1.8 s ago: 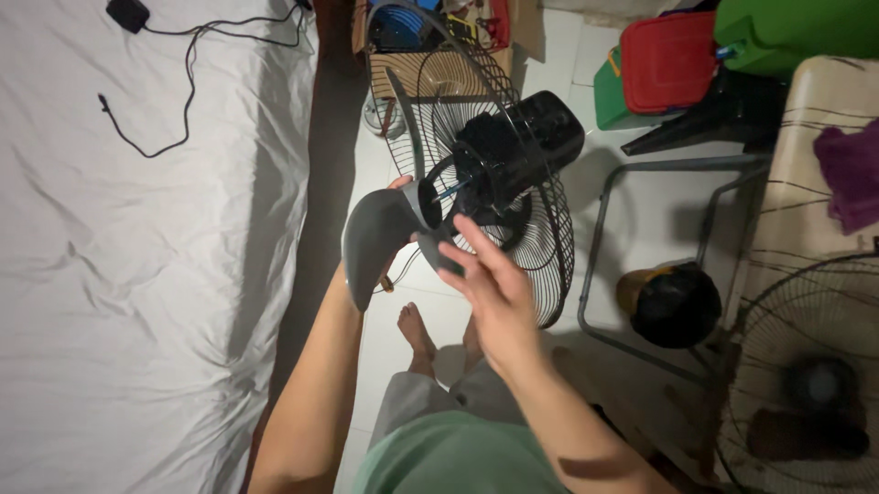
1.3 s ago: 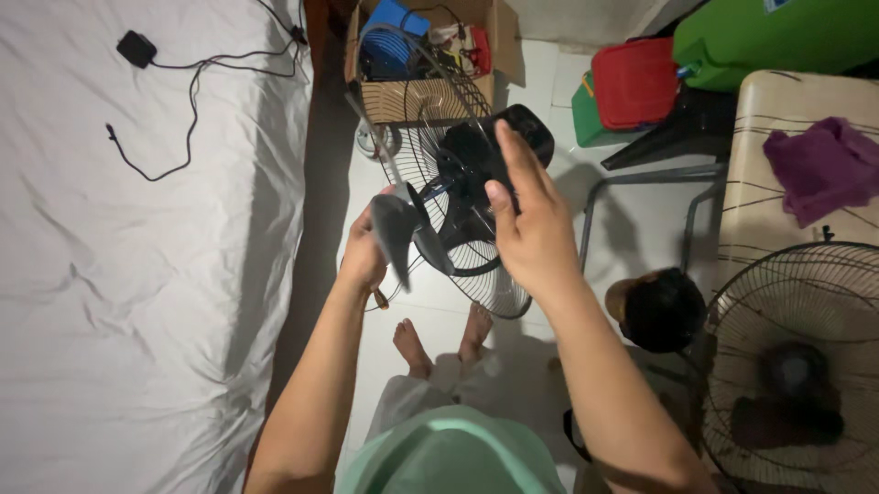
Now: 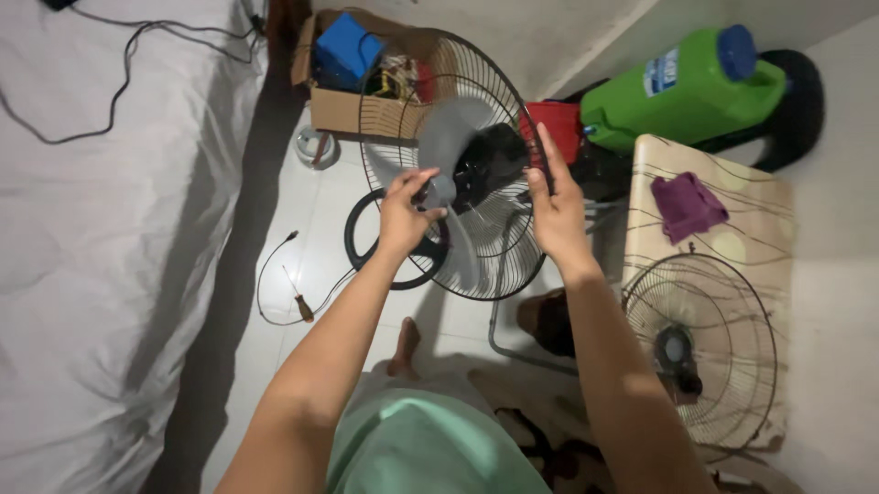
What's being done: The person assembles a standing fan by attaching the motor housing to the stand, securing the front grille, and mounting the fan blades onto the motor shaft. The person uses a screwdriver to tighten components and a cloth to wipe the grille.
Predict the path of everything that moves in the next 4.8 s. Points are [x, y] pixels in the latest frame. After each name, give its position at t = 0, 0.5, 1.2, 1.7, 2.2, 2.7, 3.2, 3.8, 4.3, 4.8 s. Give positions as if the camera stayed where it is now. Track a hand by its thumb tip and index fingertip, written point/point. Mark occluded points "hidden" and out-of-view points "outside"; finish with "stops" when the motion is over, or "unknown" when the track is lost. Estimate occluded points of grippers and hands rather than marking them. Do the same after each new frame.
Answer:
round black blade lock cap: [688, 381] [688, 381] [688, 381] [665, 385] [689, 378] [517, 236] [424, 215] [418, 195] [423, 198] [427, 203]
left hand: [446, 215]/[434, 170] [463, 197]/[427, 162] [749, 448]/[756, 447] [740, 460]/[765, 453] [800, 472]/[825, 449] [585, 345]/[571, 299] [425, 246]/[412, 224] [423, 216]/[418, 195] [431, 205]/[420, 207] [429, 200]/[421, 205]
right hand: [530, 168]/[543, 126] [558, 221]/[577, 183] [742, 408]/[746, 398] [714, 458]/[729, 451] [810, 469]/[795, 448] [588, 308]/[592, 287] [473, 241]/[472, 221] [500, 247]/[489, 202] [498, 246]/[483, 208] [497, 247]/[481, 211]

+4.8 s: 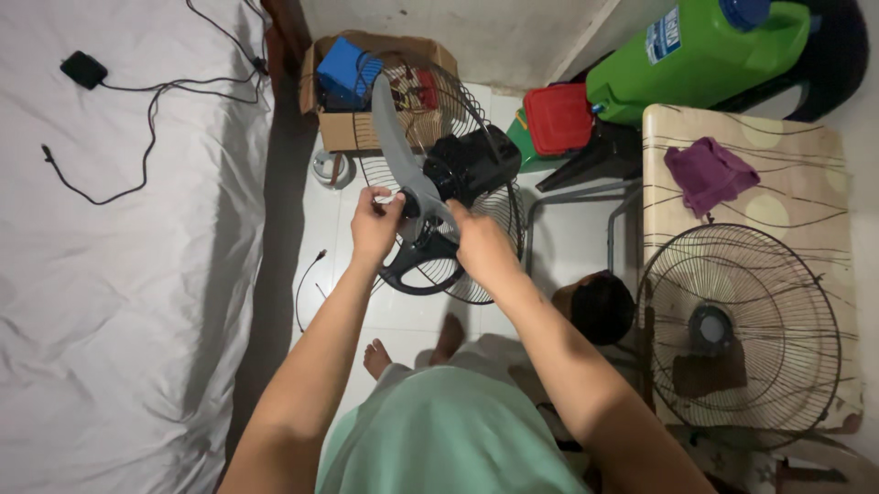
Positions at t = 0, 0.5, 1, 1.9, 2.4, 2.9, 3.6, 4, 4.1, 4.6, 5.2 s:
left hand: [401, 195]/[393, 201] [410, 214]/[394, 214] [396, 189]/[399, 228] [408, 224]/[396, 194] [414, 222]/[403, 230] [401, 202]/[399, 211] [415, 245]/[412, 242] [406, 243]/[397, 218] [403, 239]/[391, 203] [409, 224]/[396, 194] [422, 205]/[404, 190]
right hand: [470, 236]/[451, 201] [472, 232]/[453, 199] [472, 234]/[453, 197] [472, 230]/[453, 196] [473, 229]/[455, 195] [474, 229]/[455, 193] [468, 232]/[445, 199] [464, 220]/[447, 197] stops

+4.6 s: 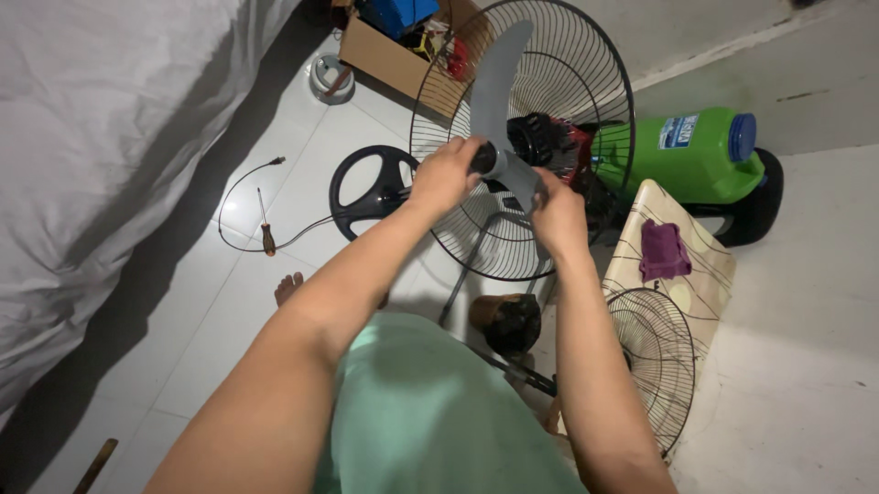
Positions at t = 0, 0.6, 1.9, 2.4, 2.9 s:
grey three-blade fan propeller: [496, 151] [502, 147] [507, 147] [515, 158] [651, 200]
left hand: [472, 177]/[476, 141] [492, 166]/[482, 142] [492, 156]/[471, 164] [492, 160]/[472, 170] [669, 280]/[667, 271]
right hand: [538, 195]/[534, 167] [544, 194]/[540, 163] [543, 205]/[537, 172] [546, 214]/[547, 173] [677, 348]/[702, 326]

